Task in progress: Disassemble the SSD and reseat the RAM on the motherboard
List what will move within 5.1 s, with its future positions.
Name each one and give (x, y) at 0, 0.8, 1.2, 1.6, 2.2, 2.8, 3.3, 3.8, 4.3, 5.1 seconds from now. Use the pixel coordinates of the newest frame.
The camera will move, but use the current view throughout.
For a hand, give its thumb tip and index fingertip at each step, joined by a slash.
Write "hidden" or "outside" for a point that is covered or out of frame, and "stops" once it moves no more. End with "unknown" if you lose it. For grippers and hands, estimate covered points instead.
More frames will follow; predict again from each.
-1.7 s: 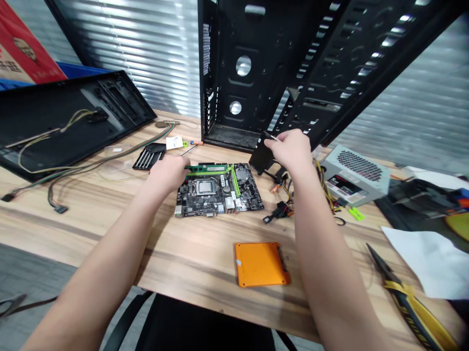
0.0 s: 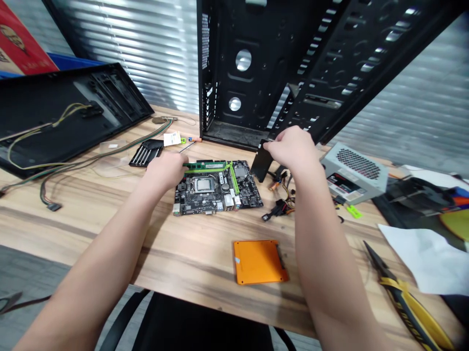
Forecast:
black SSD with tiger logo: (262, 163) (259, 172) (266, 166) (262, 174) (264, 176) (262, 176) (263, 178) (265, 177) (273, 168) (271, 218)
small silver precision screwdriver: (268, 141) (272, 145) (274, 147) hidden hidden hidden hidden hidden (287, 148) (307, 212)
left hand: (186, 168)/(185, 167) (186, 168)/(185, 167) (186, 169)/(185, 168) (186, 168)/(186, 167) (186, 168)/(186, 168) (186, 168)/(185, 168) (186, 168)/(185, 168) (187, 167)/(186, 167) (193, 166)/(190, 158) (266, 239)/(271, 202)
right hand: (266, 147)/(272, 145) (262, 158)/(269, 158) (269, 154)/(277, 157) (264, 160)/(271, 158) (266, 162)/(276, 161) (265, 163)/(273, 164) (264, 163)/(271, 164) (261, 160)/(270, 161) (283, 155)/(306, 165) (294, 218)/(301, 234)

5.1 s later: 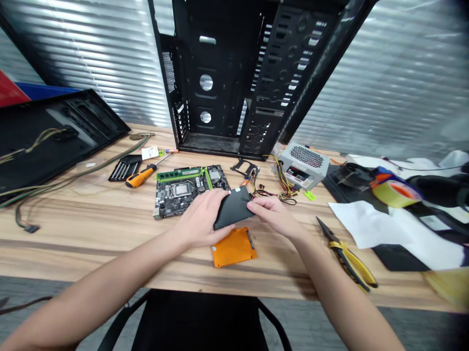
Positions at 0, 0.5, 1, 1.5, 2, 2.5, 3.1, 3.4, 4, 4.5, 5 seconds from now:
black SSD with tiger logo: (234, 208) (231, 211) (225, 202) (217, 201) (221, 210) (225, 217) (228, 217) (226, 213) (230, 212) (226, 210) (219, 200)
small silver precision screwdriver: (258, 198) (270, 197) (264, 210) (258, 214) (256, 212) (260, 203) (260, 203) (258, 203) (251, 209) (250, 208) (255, 212)
left hand: (232, 226)/(232, 195) (220, 225)/(229, 194) (220, 220)/(225, 185) (209, 196)/(232, 195) (211, 188)/(242, 206) (221, 198)/(243, 216) (231, 208)/(235, 203) (225, 202)/(229, 195) (227, 210)/(230, 197) (223, 200)/(229, 195) (210, 186)/(219, 180)
right hand: (246, 203)/(258, 217) (269, 202)/(268, 198) (271, 212)/(269, 214) (258, 217)/(253, 219) (255, 214)/(252, 217) (254, 205)/(253, 207) (254, 204)/(252, 206) (252, 204)/(251, 207) (245, 213)/(244, 216) (247, 210)/(245, 213) (241, 221)/(241, 226)

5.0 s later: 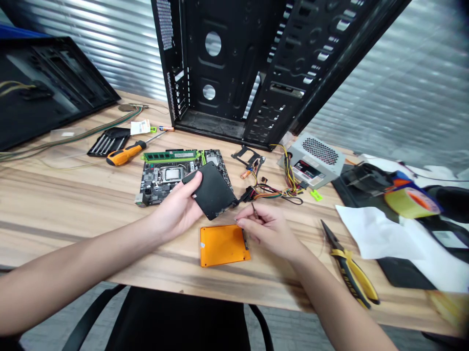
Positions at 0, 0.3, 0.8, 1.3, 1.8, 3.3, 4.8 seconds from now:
black SSD with tiger logo: (213, 191) (213, 190) (215, 189) (219, 193) (228, 239) (225, 255) (227, 255)
small silver precision screwdriver: (254, 210) (254, 209) (255, 211) (267, 202) (266, 201) (249, 214) (251, 214)
left hand: (203, 173)/(215, 168) (201, 172)/(215, 165) (204, 174)/(216, 170) (209, 187)/(213, 174) (229, 222)/(237, 210) (233, 241)/(247, 223) (233, 251)/(245, 217)
right hand: (237, 220)/(236, 224) (238, 219)/(237, 223) (238, 221)/(234, 221) (251, 211)/(248, 212) (252, 206)/(251, 210) (237, 223)/(241, 230) (241, 223)/(244, 230)

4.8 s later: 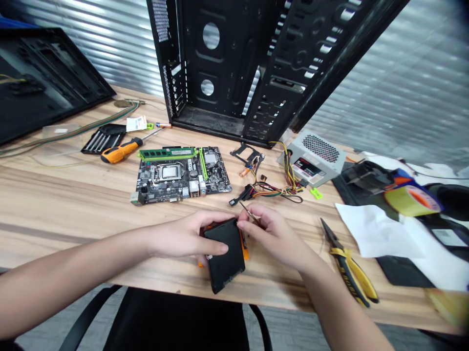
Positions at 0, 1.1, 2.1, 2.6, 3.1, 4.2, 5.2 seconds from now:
black SSD with tiger logo: (224, 255) (224, 256) (224, 257) (223, 256) (218, 243) (218, 241) (214, 237)
left hand: (230, 252)/(243, 216) (231, 255)/(245, 219) (237, 232)/(245, 222) (236, 225)/(239, 221) (225, 222)/(229, 210) (224, 222)/(230, 207) (226, 240)/(234, 201)
right hand: (239, 222)/(243, 229) (238, 224)/(242, 231) (232, 220)/(242, 226) (237, 212)/(240, 222) (247, 214)/(238, 207) (249, 210)/(244, 208) (256, 211)/(249, 207)

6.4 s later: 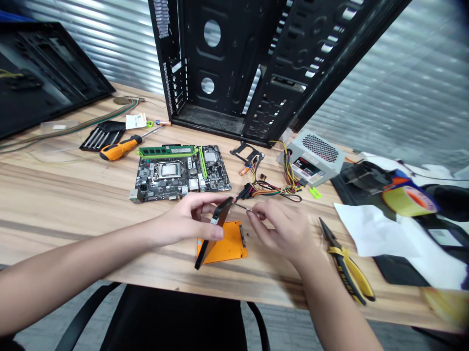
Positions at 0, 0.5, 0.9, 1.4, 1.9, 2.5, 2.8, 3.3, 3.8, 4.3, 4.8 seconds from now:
right hand: (254, 214)/(252, 216) (250, 213)/(250, 203) (255, 212)/(256, 217) (254, 210)/(253, 211) (250, 211)/(253, 211) (250, 212)/(251, 213) (252, 210)/(252, 213) (251, 213)/(251, 210) (250, 214)/(251, 208) (250, 211)/(253, 215) (250, 213)/(252, 216)

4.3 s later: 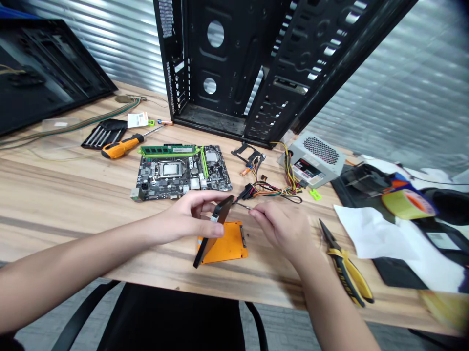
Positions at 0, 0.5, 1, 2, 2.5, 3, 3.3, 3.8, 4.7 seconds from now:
black SSD with tiger logo: (214, 231) (213, 229) (214, 230) (215, 227) (219, 222) (216, 226) (216, 225) (216, 225) (218, 220)
left hand: (227, 233)/(233, 199) (224, 230)/(230, 196) (224, 232)/(232, 198) (223, 251)/(235, 199) (223, 252)/(237, 194) (222, 238)/(232, 194) (221, 236)/(231, 194) (222, 238)/(232, 194) (225, 243)/(233, 190)
right hand: (252, 211)/(254, 215) (251, 213)/(253, 216) (255, 213)/(256, 214) (254, 209)/(255, 215) (261, 205)/(256, 215) (256, 211)/(253, 213) (257, 212)/(255, 214) (257, 211)/(252, 210) (258, 206)/(255, 213)

